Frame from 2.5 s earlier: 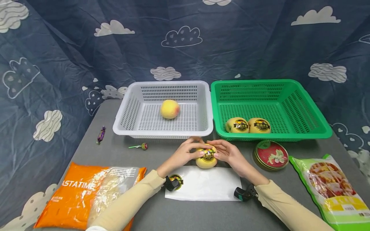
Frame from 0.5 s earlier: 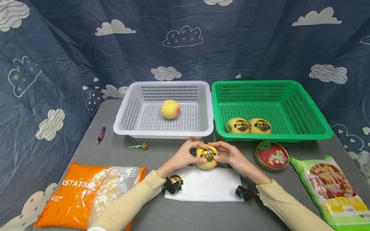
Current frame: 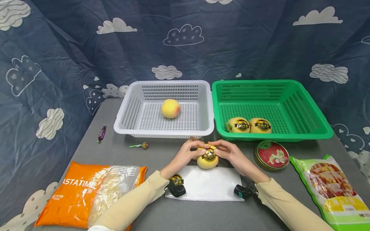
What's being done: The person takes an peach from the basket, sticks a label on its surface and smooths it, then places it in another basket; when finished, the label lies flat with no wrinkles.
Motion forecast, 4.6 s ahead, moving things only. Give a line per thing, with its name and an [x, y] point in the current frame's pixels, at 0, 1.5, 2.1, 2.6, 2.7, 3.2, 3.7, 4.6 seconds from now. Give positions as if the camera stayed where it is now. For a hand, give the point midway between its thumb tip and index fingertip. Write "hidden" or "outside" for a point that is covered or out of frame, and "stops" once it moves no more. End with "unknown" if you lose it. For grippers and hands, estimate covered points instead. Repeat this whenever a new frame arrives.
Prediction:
yellow peach: [208, 157] [207, 157] [209, 157] [231, 122] [234, 113] [239, 107] [234, 111] [229, 111]
round black and gold sticker: [209, 154] [208, 154] [209, 154] [230, 119] [235, 109] [242, 103] [238, 104] [231, 105]
left hand: [212, 148] [211, 148] [216, 153] [238, 119] [242, 110] [251, 103] [242, 105] [209, 104]
right hand: [215, 146] [216, 147] [224, 148] [291, 139] [300, 138] [305, 138] [304, 137] [288, 122]

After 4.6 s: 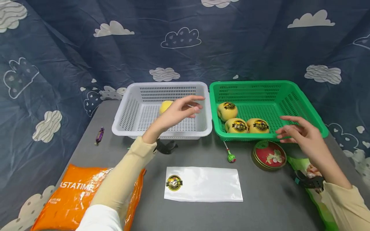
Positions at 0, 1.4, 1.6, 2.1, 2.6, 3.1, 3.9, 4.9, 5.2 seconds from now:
yellow peach: [168, 108] [167, 111] [168, 111] [175, 102] [191, 119] [202, 158] stops
round black and gold sticker: [174, 183] [174, 183] [174, 183] [174, 183] [174, 183] [174, 183] [174, 183] [176, 185] [182, 177]
left hand: [207, 105] [175, 129] [175, 129] [175, 129] [175, 130] [175, 130] [178, 135] [181, 184] [189, 175]
right hand: [285, 122] [169, 105] [170, 108] [177, 99] [195, 115] [204, 154] [209, 157] [223, 183] [224, 183]

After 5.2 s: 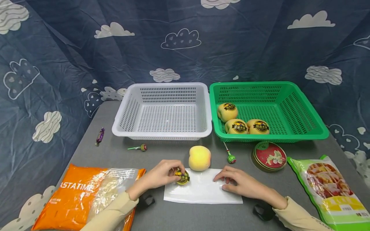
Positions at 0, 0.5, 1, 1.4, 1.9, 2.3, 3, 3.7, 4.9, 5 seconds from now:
round black and gold sticker: [182, 176] [200, 154] [200, 155] [202, 154] [202, 155] stops
left hand: [188, 175] [204, 155] [206, 155] [204, 152] stops
right hand: [223, 183] [222, 174] [213, 153] [209, 154] [210, 155] [210, 152] [211, 150] [209, 152] stops

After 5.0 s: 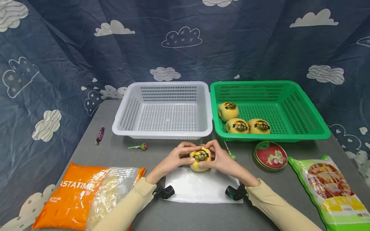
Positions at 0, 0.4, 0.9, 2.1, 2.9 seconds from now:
yellow peach: [200, 159] [200, 159] [200, 159] [200, 159] [228, 146]
round black and gold sticker: [201, 156] [200, 156] [200, 156] [200, 155] [228, 145]
left hand: [203, 152] [202, 153] [204, 153] [210, 156] [236, 149]
right hand: [208, 154] [210, 152] [211, 149] [239, 145] [303, 135]

